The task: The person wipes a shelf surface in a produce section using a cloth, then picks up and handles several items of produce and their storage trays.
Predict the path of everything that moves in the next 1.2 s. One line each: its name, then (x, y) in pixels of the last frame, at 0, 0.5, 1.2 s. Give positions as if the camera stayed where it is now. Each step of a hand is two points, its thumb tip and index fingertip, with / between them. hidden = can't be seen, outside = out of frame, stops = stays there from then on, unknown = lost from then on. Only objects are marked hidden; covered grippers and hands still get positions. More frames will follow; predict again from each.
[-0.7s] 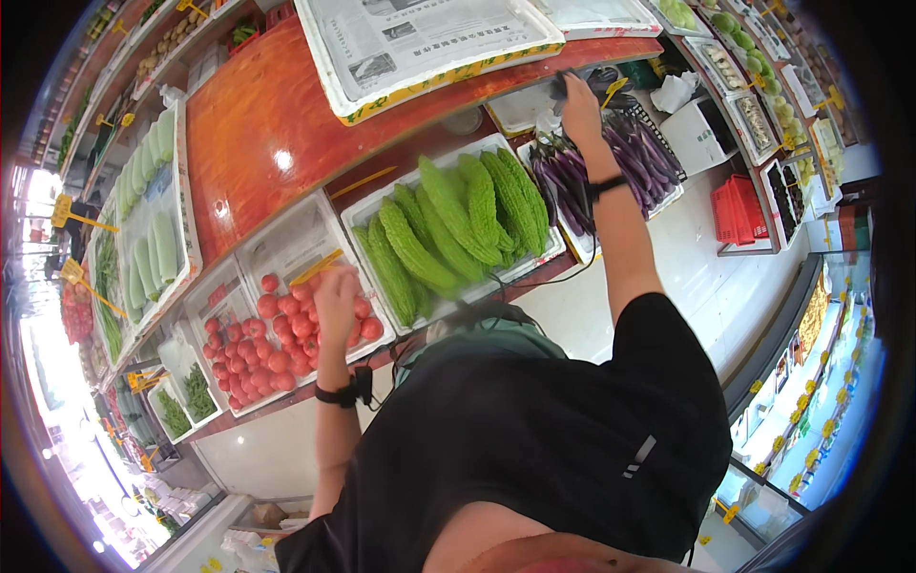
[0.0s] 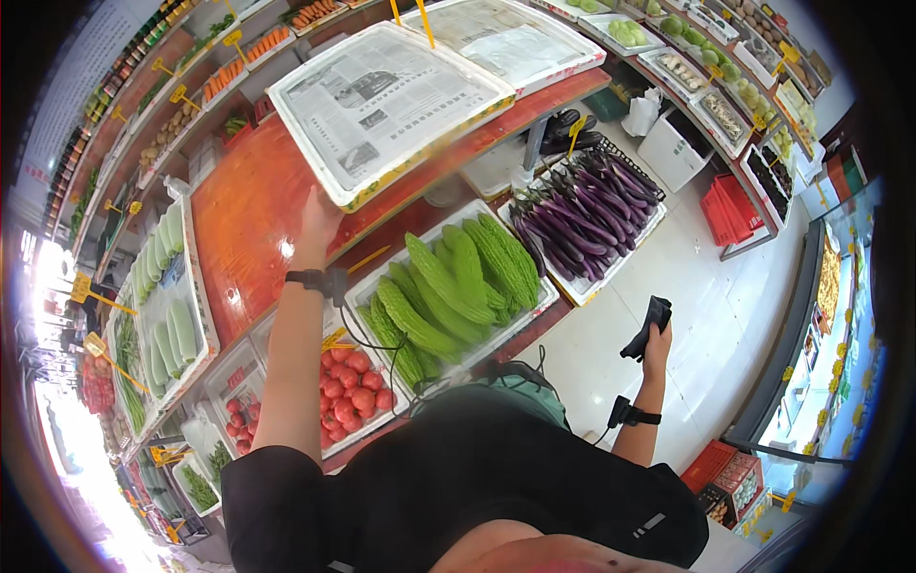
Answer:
dark gray cloth: (651, 324) (628, 298) (599, 272)
newspaper-lined white foam tray with yellow tape: (384, 103) (384, 105) (260, 193)
left hand: (320, 183)/(339, 176) (346, 183)/(336, 175) (225, 292)/(225, 285)
right hand: (655, 322)/(658, 306) (632, 296)/(633, 282) (604, 267)/(602, 253)

